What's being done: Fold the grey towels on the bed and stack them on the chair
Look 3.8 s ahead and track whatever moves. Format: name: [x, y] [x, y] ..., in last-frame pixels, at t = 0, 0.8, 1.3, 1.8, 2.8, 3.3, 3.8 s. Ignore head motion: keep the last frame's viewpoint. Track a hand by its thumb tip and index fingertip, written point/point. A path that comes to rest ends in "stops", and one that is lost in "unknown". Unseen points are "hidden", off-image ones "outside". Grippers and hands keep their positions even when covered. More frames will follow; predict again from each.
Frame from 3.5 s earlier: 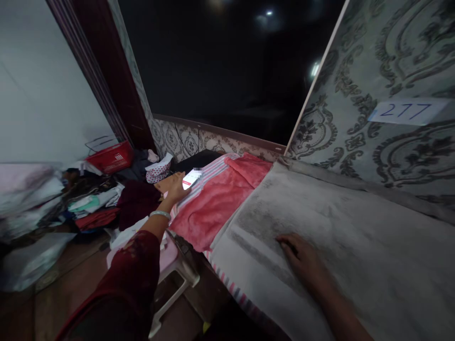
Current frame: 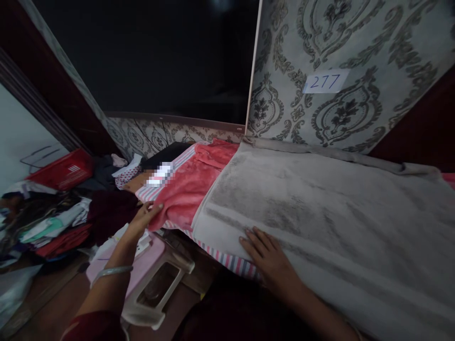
pink fleece blanket: [191, 188] [219, 193] [249, 200] [245, 193] [232, 209] [258, 198] hidden
right hand: [259, 259]/[240, 240] [245, 261]/[235, 234] [302, 196]/[298, 184] [273, 240]/[267, 225] [309, 280]/[283, 251] [415, 271]/[373, 245] unknown

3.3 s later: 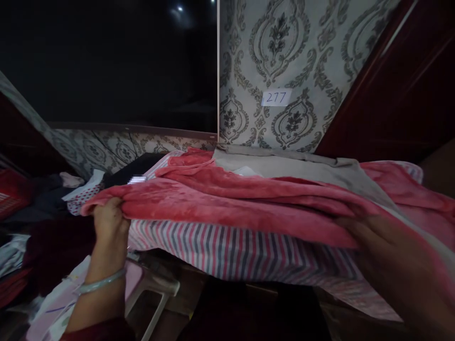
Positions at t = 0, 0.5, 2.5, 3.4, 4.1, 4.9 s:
grey towel: [299, 170] [299, 170] [313, 206] [303, 196] [292, 209] [313, 205]
pink fleece blanket: [235, 201] hidden [165, 199] stops

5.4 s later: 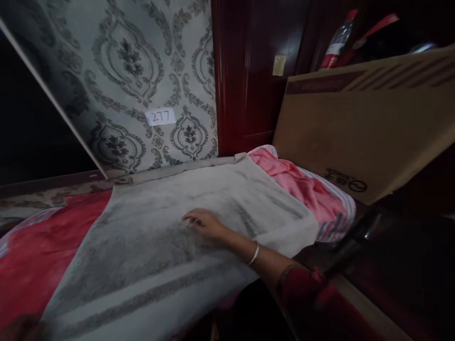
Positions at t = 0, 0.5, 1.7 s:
grey towel: [198, 227] [191, 221] [183, 206]
right hand: [193, 225]/[184, 220] [280, 193]/[280, 189] [228, 207]/[226, 202]

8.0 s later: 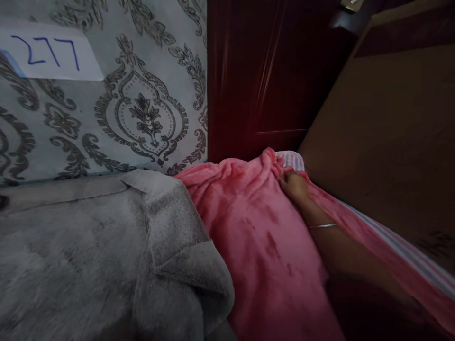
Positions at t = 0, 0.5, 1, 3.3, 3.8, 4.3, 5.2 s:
grey towel: [92, 265] [92, 265] [103, 262] outside outside outside [26, 320]
grey towel: hidden hidden hidden hidden hidden [234, 280] [226, 285]
pink fleece blanket: [256, 237] [257, 236] [287, 241] outside stops
right hand: [280, 177]/[282, 180] [294, 175]/[292, 180] [372, 239]/[372, 247] [141, 333]/[151, 257] [159, 290]/[168, 236] [255, 157]/[245, 155] [237, 187]/[244, 173]

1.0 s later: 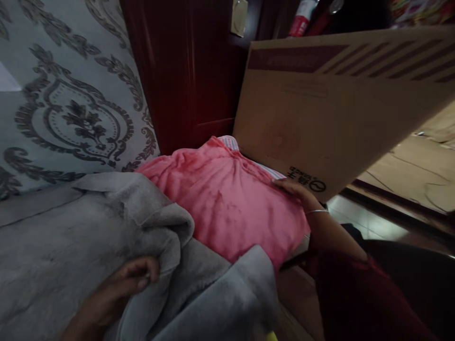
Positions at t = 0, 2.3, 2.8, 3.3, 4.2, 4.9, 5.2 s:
grey towel: [85, 256] outside outside outside [12, 336] outside [13, 338]
grey towel: hidden hidden hidden [201, 233] [198, 241] [203, 248] [220, 232]
pink fleece blanket: [231, 199] [216, 230] stops
left hand: [146, 281]/[149, 283] [108, 234]/[121, 227] [54, 255]/[82, 230] [73, 244]/[98, 231] [96, 241]/[111, 235] [90, 236]/[117, 222] [94, 232]/[115, 218]
right hand: [270, 182]/[272, 186] [141, 270]/[134, 230] [146, 247]/[142, 216] [196, 147]/[189, 147] [190, 172]/[194, 161] [264, 231]/[263, 233] [291, 238]/[289, 243]

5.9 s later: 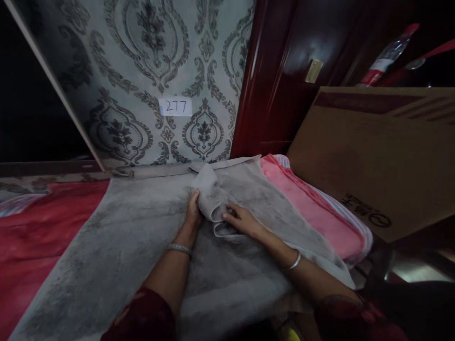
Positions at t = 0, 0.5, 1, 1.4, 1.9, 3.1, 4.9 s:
grey towel: [156, 242] [184, 229] [189, 227] [196, 223] [201, 227] [200, 252] [227, 233]
left hand: [200, 188]/[204, 186] [195, 186]/[205, 186] [208, 190]/[211, 189] [215, 191]/[216, 190] [227, 202]/[226, 197] [236, 262]/[238, 241] [50, 286]/[59, 278]
right hand: [221, 216]/[222, 210] [251, 164]/[248, 163] [256, 193]/[256, 184] [297, 209]/[295, 206] [325, 254]/[329, 253] [330, 253]/[331, 253] unknown

